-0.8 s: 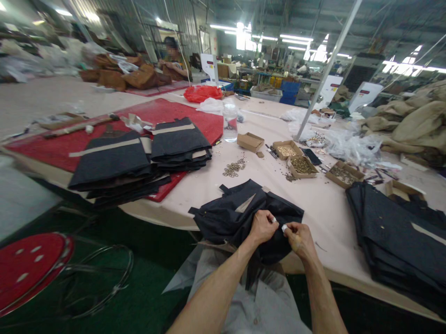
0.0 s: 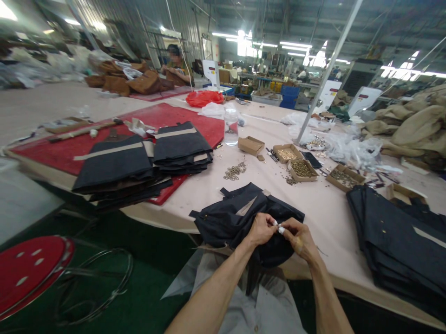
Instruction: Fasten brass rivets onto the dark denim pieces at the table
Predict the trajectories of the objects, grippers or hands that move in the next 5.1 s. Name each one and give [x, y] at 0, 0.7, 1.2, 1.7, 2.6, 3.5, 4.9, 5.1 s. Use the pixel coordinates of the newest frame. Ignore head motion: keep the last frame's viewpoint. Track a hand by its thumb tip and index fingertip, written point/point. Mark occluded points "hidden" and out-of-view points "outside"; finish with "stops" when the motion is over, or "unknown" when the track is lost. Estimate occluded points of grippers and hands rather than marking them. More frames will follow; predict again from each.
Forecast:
small brass buckle: [278, 225] [278, 229] [275, 224] [270, 220] [273, 220] [274, 222] hidden hidden
left hand: [277, 229]/[277, 227] [276, 230]/[277, 227] [275, 225]/[273, 221] [267, 219]/[267, 216] [269, 218]/[269, 217] [265, 217]/[265, 216] [264, 221]/[266, 220] [264, 222]/[266, 221]
right hand: [284, 231]/[281, 229] [283, 230]/[284, 230] [280, 225]/[279, 222] [276, 226]/[273, 221] [279, 223]/[277, 223] [294, 190]/[294, 188] [274, 225]/[271, 224] [274, 223]/[271, 222]

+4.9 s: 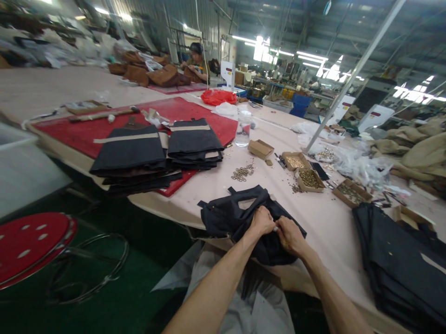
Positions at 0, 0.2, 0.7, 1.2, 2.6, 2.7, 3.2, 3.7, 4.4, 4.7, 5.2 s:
dark denim bag piece with beige trim: [249, 223] [250, 223] [249, 223] [250, 222] [256, 230] [256, 232] [250, 242] [239, 236] [273, 241] [268, 243] [266, 241]
left hand: [270, 225]/[272, 225] [270, 226]/[272, 225] [271, 226]/[272, 225] [272, 222]/[272, 221] [245, 255]/[250, 233] [243, 247]/[238, 234] [189, 219]/[181, 234] [182, 210]/[165, 196] [229, 229]/[219, 234] [223, 232]/[214, 239] [220, 243]/[209, 249]
right hand: [280, 230]/[277, 229] [280, 229]/[276, 227] [281, 226]/[277, 226] [278, 224]/[279, 221] [297, 204]/[294, 203] [297, 201]/[293, 200] [278, 194]/[273, 194] [269, 186]/[265, 187] [300, 191]/[294, 191] [295, 218]/[289, 206] [309, 222]/[302, 209]

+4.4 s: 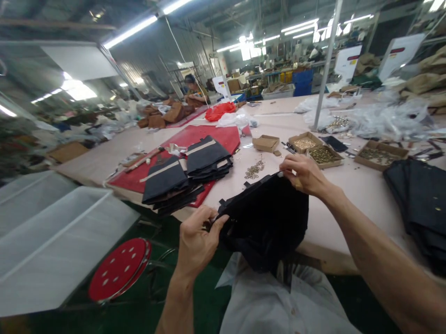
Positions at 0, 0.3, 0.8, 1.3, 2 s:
dark denim bag piece with beige trim: [266, 220] [267, 223] [269, 222] [282, 225] [278, 231]
left hand: [225, 218]/[219, 223] [224, 221]/[219, 228] [222, 230]/[216, 236] [273, 274]/[262, 270] [246, 247]/[243, 250]
right hand: [287, 171]/[282, 173] [295, 196]/[285, 187] [316, 197]/[305, 186] [322, 184]/[313, 177] [301, 226]/[292, 219]

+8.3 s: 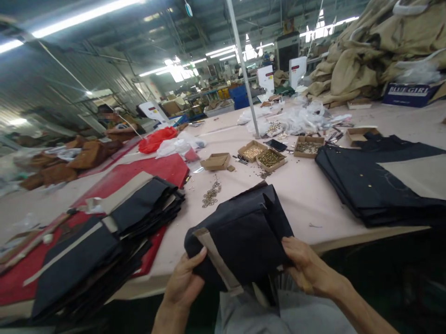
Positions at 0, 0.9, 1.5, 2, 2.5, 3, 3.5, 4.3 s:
dark denim bag piece with beige trim: [239, 237] [241, 245] [234, 259] [248, 273] [248, 250] [245, 254] [244, 267] [241, 266]
left hand: [206, 250]/[208, 233] [203, 261]/[210, 239] [182, 260]/[190, 239] [216, 227]/[223, 222] [233, 218]/[221, 211] [262, 248]/[258, 252] [246, 242]/[247, 230] [256, 231]/[255, 230]
right hand: [290, 270]/[279, 265] [285, 241]/[274, 230] [286, 262]/[274, 258] outside/[253, 315] [261, 231]/[256, 231] [255, 238]/[252, 219] [266, 232]/[259, 224] [267, 225]/[268, 225]

